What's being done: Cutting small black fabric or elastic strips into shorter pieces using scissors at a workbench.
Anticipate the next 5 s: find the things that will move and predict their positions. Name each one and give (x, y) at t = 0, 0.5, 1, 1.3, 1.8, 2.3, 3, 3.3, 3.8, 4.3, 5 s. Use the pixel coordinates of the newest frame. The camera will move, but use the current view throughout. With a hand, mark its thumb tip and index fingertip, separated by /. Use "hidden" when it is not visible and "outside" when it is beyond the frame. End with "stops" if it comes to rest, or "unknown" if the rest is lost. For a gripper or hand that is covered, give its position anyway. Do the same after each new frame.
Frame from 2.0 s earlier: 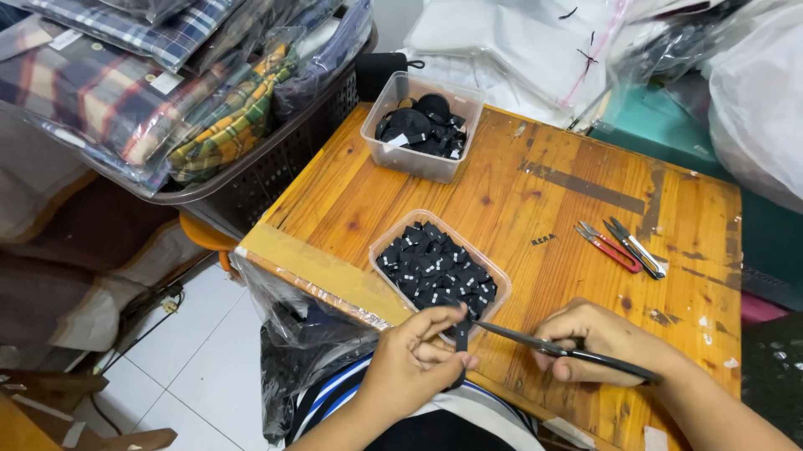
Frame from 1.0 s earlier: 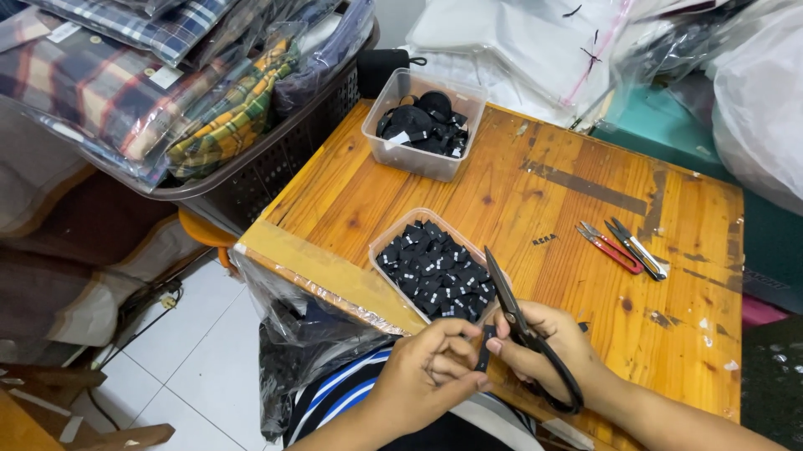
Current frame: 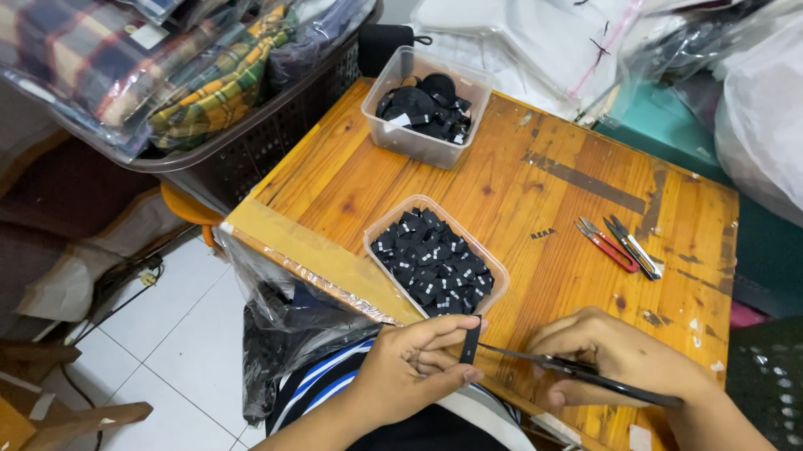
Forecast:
large black scissors: (575, 371) (571, 372) (565, 369) (564, 352) (533, 336) (536, 330) (572, 336) (586, 363) (565, 367) (565, 369) (557, 366)
black fabric label strip: (470, 342) (472, 347) (473, 347) (454, 330) (467, 342) (482, 349) (463, 342) (454, 335) (464, 345) stops
left hand: (476, 374)/(479, 324) (479, 375)/(484, 324) (474, 377)/(481, 326) (462, 347)/(440, 315) (473, 364)/(462, 305) (480, 371)/(474, 347) (471, 368)/(480, 319) (466, 363)/(467, 305) (472, 374)/(479, 316) (473, 376)/(483, 324) (474, 373)/(481, 317)
right hand: (538, 401)/(541, 388) (528, 400)/(540, 394) (534, 403)/(545, 397) (528, 374)/(546, 375) (489, 359)/(501, 347) (490, 338)/(513, 338) (572, 394)/(533, 340) (637, 450)/(548, 376) (600, 431)/(522, 381) (572, 421)/(523, 385) (534, 403)/(533, 388)

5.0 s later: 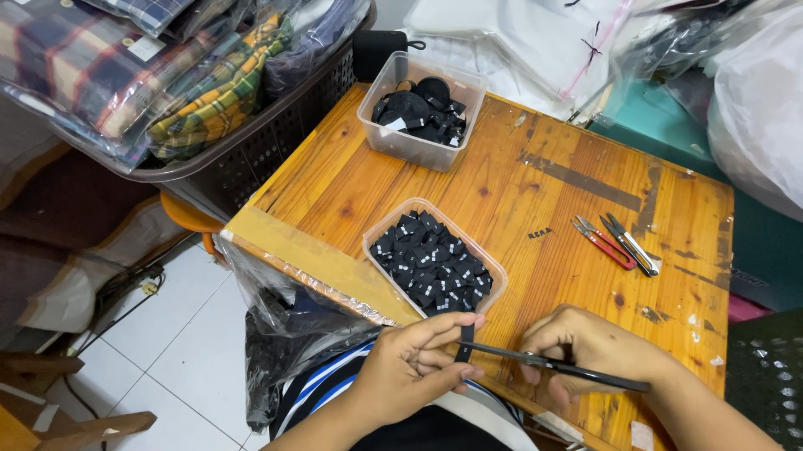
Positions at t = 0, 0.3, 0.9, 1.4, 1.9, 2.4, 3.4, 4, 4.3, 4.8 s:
large black scissors: (555, 365) (553, 364) (560, 341) (526, 338) (534, 333) (566, 348) (548, 334) (558, 372) (571, 359) (562, 368)
black fabric label strip: (465, 343) (465, 343) (453, 342) (476, 351) (484, 355) (462, 331) (494, 353) (456, 339) (459, 329) (466, 336)
left hand: (473, 373)/(479, 317) (473, 373)/(479, 315) (466, 356)/(451, 313) (479, 370)/(470, 322) (480, 380)/(493, 349) (466, 361)/(463, 305) (478, 377)/(494, 368) (462, 353)/(469, 322) (465, 356)/(462, 308) (468, 366)/(469, 313)
right hand: (533, 401)/(532, 387) (560, 386)/(536, 388) (541, 368)/(535, 357) (481, 351)/(504, 348) (489, 341)/(512, 337) (561, 408)/(515, 350) (504, 353)/(524, 344) outside/(517, 378) (542, 400)/(514, 363) (529, 400)/(505, 376)

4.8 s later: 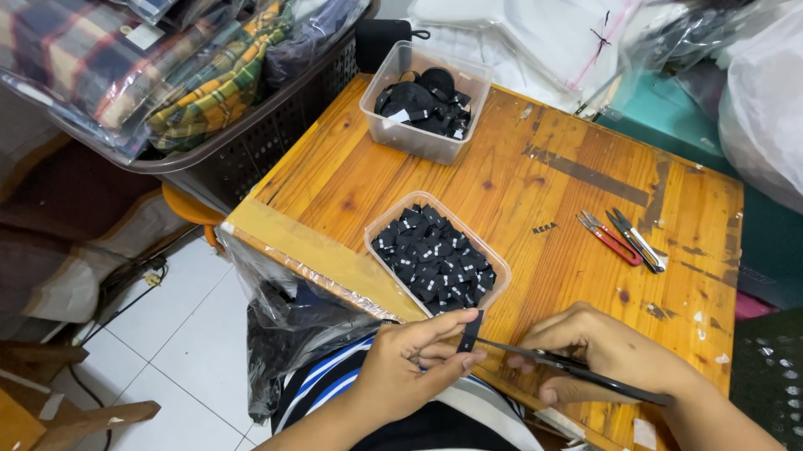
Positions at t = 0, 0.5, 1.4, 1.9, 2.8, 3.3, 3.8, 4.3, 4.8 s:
large black scissors: (567, 367) (565, 364) (560, 361) (561, 339) (523, 336) (543, 324) (583, 324) (599, 363) (595, 371)
black fabric label strip: (469, 333) (468, 333) (468, 333) (453, 325) (473, 352) (490, 349) (478, 353) (470, 345) (480, 353)
left hand: (471, 363)/(473, 309) (474, 360)/(476, 311) (472, 362)/(474, 308) (461, 345)/(435, 277) (476, 365)/(481, 315) (482, 377)/(482, 334) (483, 375)/(494, 334) (476, 368)/(484, 322) (480, 374)/(489, 332)
right hand: (534, 399)/(508, 374) (526, 390)/(507, 373) (525, 392)/(520, 379) (527, 360)/(528, 360) (480, 343)/(502, 342) (499, 332)/(516, 329) (591, 388)/(538, 332) (561, 399)/(524, 359) (553, 400)/(530, 380)

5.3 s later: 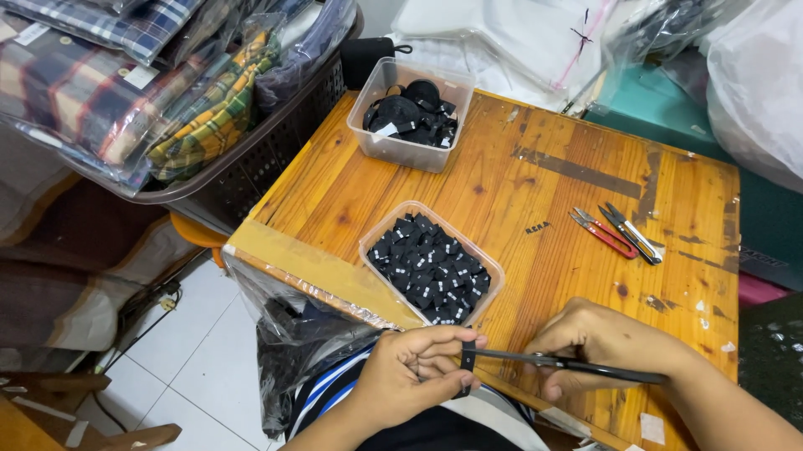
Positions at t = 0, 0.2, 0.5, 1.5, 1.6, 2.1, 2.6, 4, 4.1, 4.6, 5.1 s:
large black scissors: (567, 365) (561, 355) (564, 335) (523, 331) (524, 330) (584, 358) (566, 362) (557, 339) (559, 334) (550, 337) (538, 344)
black fabric label strip: (467, 357) (463, 354) (451, 339) (481, 358) (481, 358) (459, 336) (464, 340) (456, 345) (455, 344) (455, 342) (466, 355)
left hand: (469, 378)/(475, 336) (469, 374)/(478, 327) (456, 353)/(437, 318) (484, 386)/(481, 344) (482, 386)/(484, 343) (462, 358)/(459, 317) (465, 365)/(466, 321) (460, 359)/(443, 288) (458, 357)/(453, 304) (460, 355)/(439, 288) (467, 369)/(439, 282)
right hand: (540, 402)/(537, 384) (539, 395)/(532, 374) (537, 357)/(522, 346) (484, 341)/(496, 339) (487, 343)/(494, 336) (553, 395)/(538, 365) (526, 391)/(539, 380) (526, 365)/(532, 359) (528, 357)/(532, 352) (515, 361)/(518, 349) (503, 363)/(502, 351)

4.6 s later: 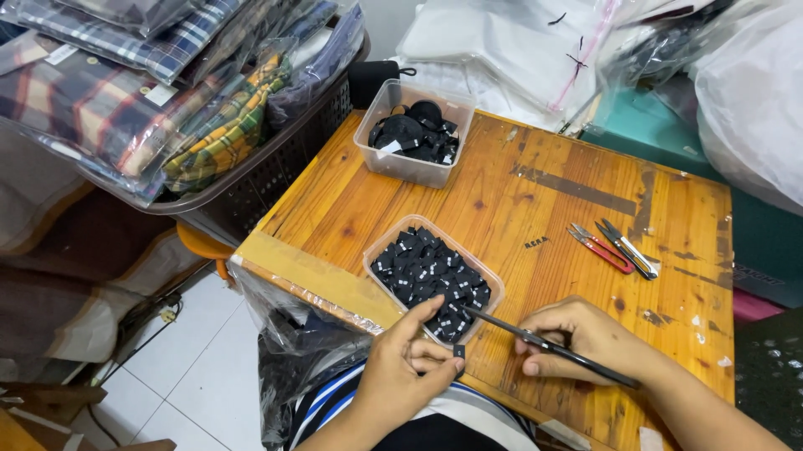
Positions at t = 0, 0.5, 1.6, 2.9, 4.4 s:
large black scissors: (550, 347) (539, 355) (528, 343) (567, 372) (553, 346)
black fabric label strip: (458, 352) (469, 364) (481, 362) (467, 351) (452, 347)
left hand: (463, 364)/(442, 299) (470, 378)/(443, 292) (477, 386)/(473, 322) (473, 384)/(473, 330) (462, 366)/(452, 324)
right hand: (516, 371)/(519, 359) (504, 373)/(503, 362) (490, 354)/(505, 350) (527, 400)/(532, 390) (528, 374)/(521, 362)

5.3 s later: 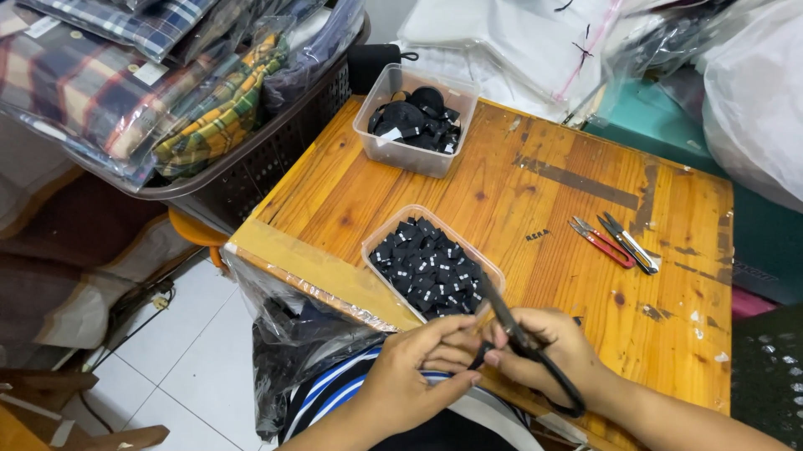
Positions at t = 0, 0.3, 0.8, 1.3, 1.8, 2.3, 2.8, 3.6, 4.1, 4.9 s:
large black scissors: (527, 346) (533, 332) (575, 346) (576, 368) (571, 366) (572, 366) (566, 365) (557, 362) stops
black fabric label strip: (481, 356) (485, 356) (463, 345) (468, 344) (467, 345) (467, 344) (468, 344) (465, 345) (465, 346) (462, 350)
left hand: (480, 381)/(474, 321) (482, 391)/(487, 336) (471, 376)/(474, 323) (472, 379)/(473, 322) (474, 381)/(475, 323) (473, 381)/(474, 322) (473, 379)/(475, 324) (471, 382)/(472, 323) (472, 385)/(473, 323) (469, 381)/(468, 314)
right hand: (483, 356)/(499, 355) (491, 337)/(504, 337) (601, 408)/(539, 355) (539, 402)/(548, 388) (530, 394)/(548, 386) (531, 396)/(547, 385) (528, 393)/(540, 385) (526, 391)/(534, 384) (525, 392)/(534, 384) (535, 403)/(541, 385)

